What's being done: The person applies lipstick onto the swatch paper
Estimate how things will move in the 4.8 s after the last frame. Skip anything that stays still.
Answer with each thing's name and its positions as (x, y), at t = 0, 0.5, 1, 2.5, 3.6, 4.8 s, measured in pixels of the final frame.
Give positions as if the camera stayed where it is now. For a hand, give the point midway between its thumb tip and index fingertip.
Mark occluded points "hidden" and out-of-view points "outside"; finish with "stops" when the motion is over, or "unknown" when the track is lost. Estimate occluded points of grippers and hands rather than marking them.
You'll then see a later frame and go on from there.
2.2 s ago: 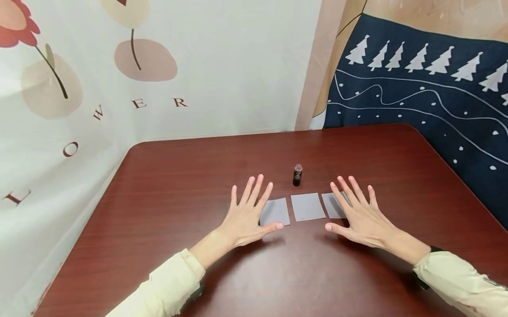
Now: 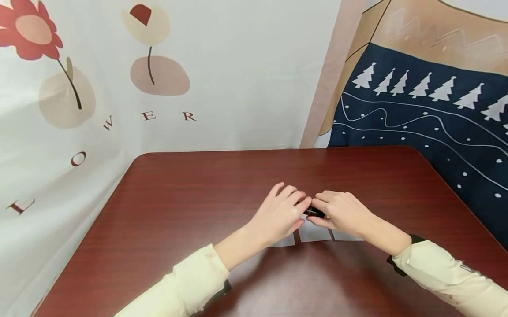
black lipstick tube: (316, 212) (319, 220) (353, 212) (343, 212) (331, 199) (309, 211)
translucent lipstick cap: hidden hidden (240, 196) (266, 198) hidden (266, 203)
left hand: (299, 211) (296, 217) (241, 198) (260, 200) (272, 196) (301, 202)
right hand: (305, 215) (308, 224) (339, 219) (329, 215) (320, 204) (301, 215)

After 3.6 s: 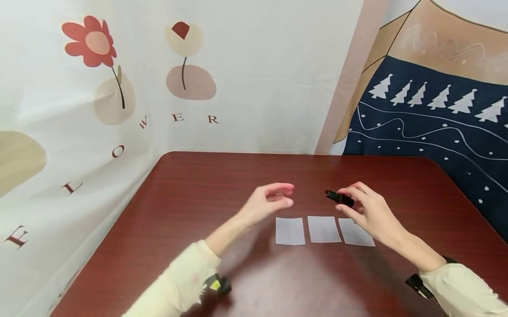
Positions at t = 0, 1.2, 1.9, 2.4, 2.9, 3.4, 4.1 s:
black lipstick tube: (341, 198) (319, 207) (317, 207) (322, 210) (322, 210) (315, 210) (312, 210)
left hand: (286, 193) (313, 201) (313, 201) (314, 200) (313, 202) (308, 201) (306, 201)
right hand: (331, 204) (312, 212) (313, 213) (316, 215) (316, 216) (311, 214) (309, 212)

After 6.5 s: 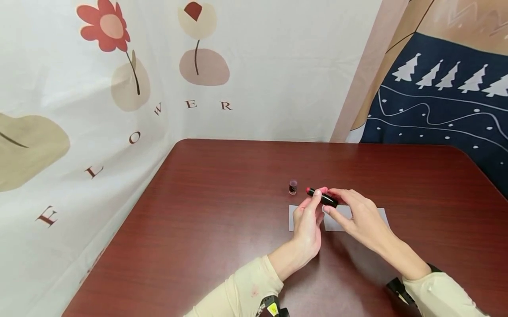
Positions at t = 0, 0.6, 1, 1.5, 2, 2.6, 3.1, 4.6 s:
black lipstick tube: (323, 197) (325, 199) (327, 198) (321, 203) (317, 201) stops
left hand: (317, 190) (318, 192) (309, 204) (291, 218) stops
right hand: (322, 202) (320, 204) (320, 204) (314, 204) (309, 203) stops

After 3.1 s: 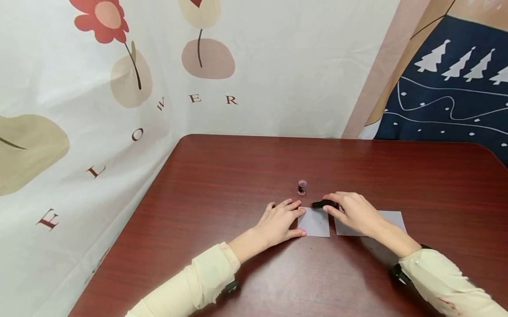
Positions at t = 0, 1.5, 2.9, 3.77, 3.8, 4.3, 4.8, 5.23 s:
black lipstick tube: (326, 204) (326, 207) (327, 209) (327, 211) stops
right hand: (317, 205) (317, 208) (320, 212) (321, 215) stops

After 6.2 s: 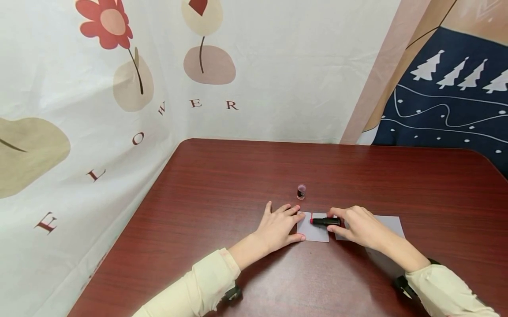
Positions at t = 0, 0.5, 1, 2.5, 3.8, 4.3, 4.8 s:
black lipstick tube: (326, 222) (326, 223) (326, 224) (326, 229) (326, 233) stops
right hand: (321, 225) (321, 227) (322, 228) (322, 233) (321, 239) stops

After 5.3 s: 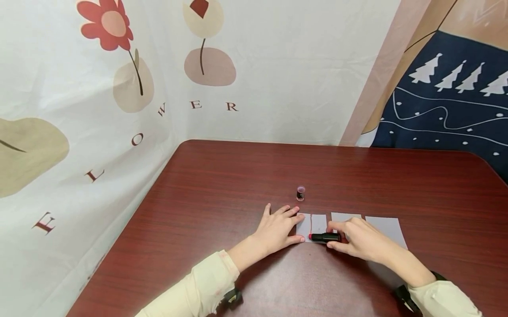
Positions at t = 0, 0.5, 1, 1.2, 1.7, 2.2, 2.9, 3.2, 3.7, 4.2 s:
black lipstick tube: (325, 237) (326, 239) (324, 241) (324, 242) (339, 221) (368, 214) (366, 211) (365, 212) stops
left hand: (298, 228) (297, 228) (297, 228) (297, 228) (297, 229) (302, 223) (333, 227) stops
right hand: (321, 244) (321, 246) (321, 249) (320, 249) (335, 228) (363, 219) (360, 215) (360, 216) (357, 216) (356, 218)

